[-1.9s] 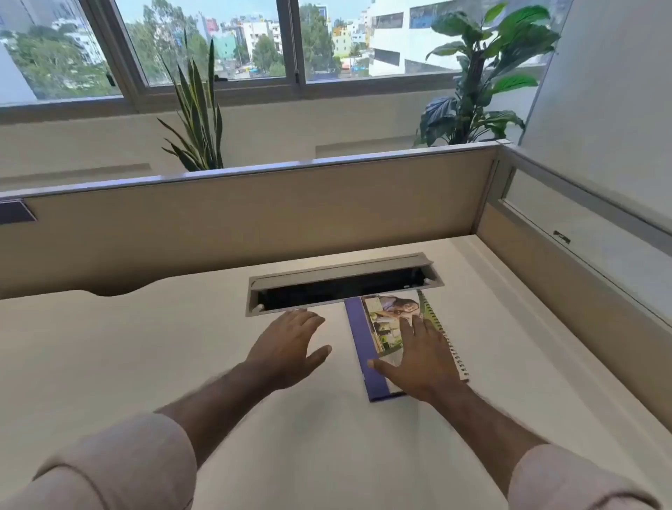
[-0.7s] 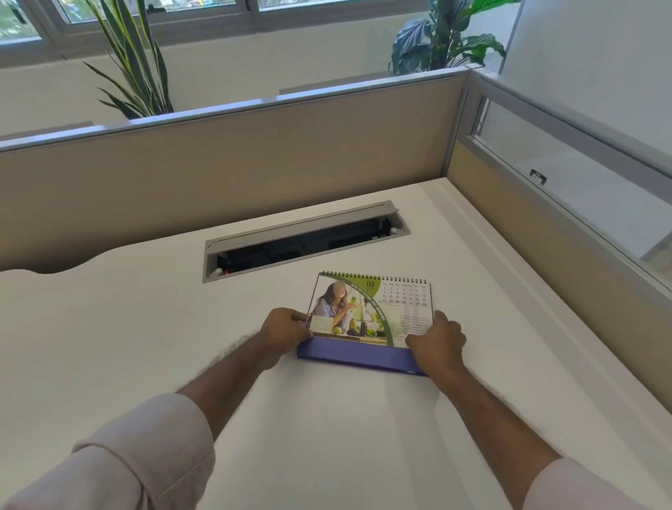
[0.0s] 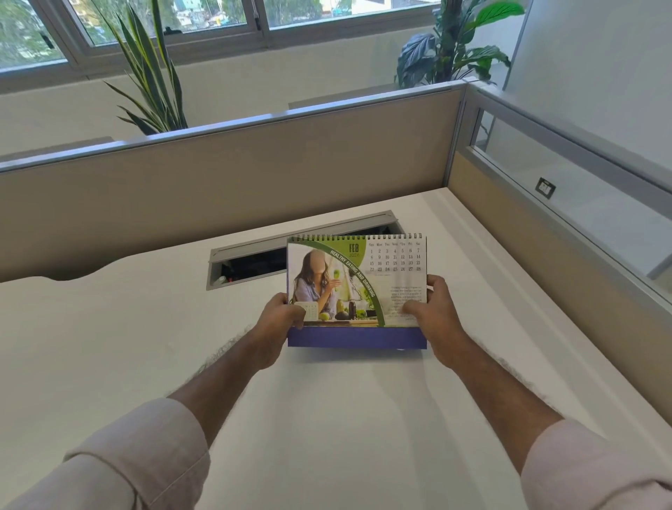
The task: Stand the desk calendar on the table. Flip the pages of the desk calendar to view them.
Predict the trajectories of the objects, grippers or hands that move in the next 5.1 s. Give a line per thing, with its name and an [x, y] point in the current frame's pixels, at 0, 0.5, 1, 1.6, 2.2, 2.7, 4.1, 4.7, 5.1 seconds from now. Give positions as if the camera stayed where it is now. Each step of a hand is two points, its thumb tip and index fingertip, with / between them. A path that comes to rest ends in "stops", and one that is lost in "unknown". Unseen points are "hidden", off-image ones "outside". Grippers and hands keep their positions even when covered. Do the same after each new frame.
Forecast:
spiral-bound desk calendar with purple base: [357, 291] [355, 323] [359, 328] [359, 333] [359, 344] [358, 360] [358, 340] [355, 346] [357, 354]
left hand: [303, 330]/[304, 310] [302, 368]/[310, 345] [302, 357]/[281, 344] [295, 367]/[290, 377] [282, 372]/[282, 379] [220, 293]/[276, 293] [292, 351]/[283, 366] [283, 357]/[272, 371] [222, 313]/[255, 334]
right hand: [402, 309]/[413, 284] [399, 346]/[401, 314] [425, 351]/[434, 339] [423, 359]/[428, 365] [434, 366]/[437, 368] [496, 285]/[433, 281] [425, 354]/[434, 364] [435, 354]/[440, 343] [478, 306]/[455, 288]

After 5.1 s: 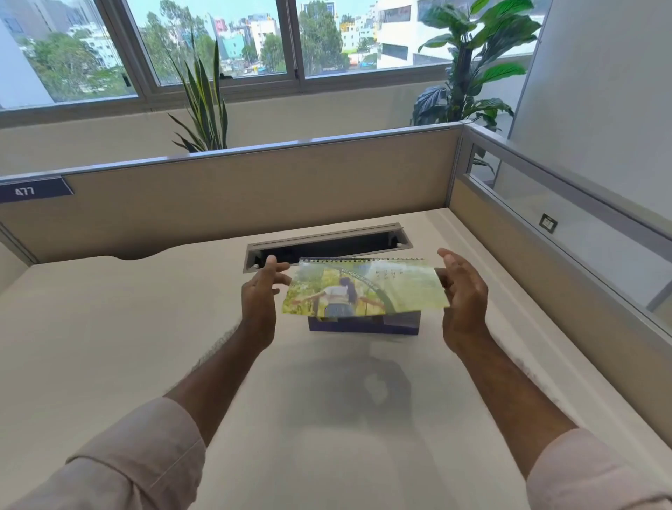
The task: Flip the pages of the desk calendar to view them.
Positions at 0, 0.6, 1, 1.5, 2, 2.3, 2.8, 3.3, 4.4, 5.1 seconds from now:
left hand: [272, 260]/[292, 280] [288, 245]/[305, 252] [295, 270]/[294, 272] [311, 303]/[305, 306] [311, 311]/[308, 315] [311, 309]/[304, 315] [279, 245]/[308, 252] [305, 255]/[308, 253] [315, 304]/[309, 313] [302, 296]/[301, 306]
right hand: [448, 260]/[436, 254] [435, 232]/[429, 232] [431, 264]/[432, 262] [419, 309]/[423, 304] [419, 310]/[418, 314] [421, 305]/[431, 296] [454, 249]/[440, 243] [421, 253]/[417, 249] [418, 304]/[422, 312] [433, 290]/[426, 294]

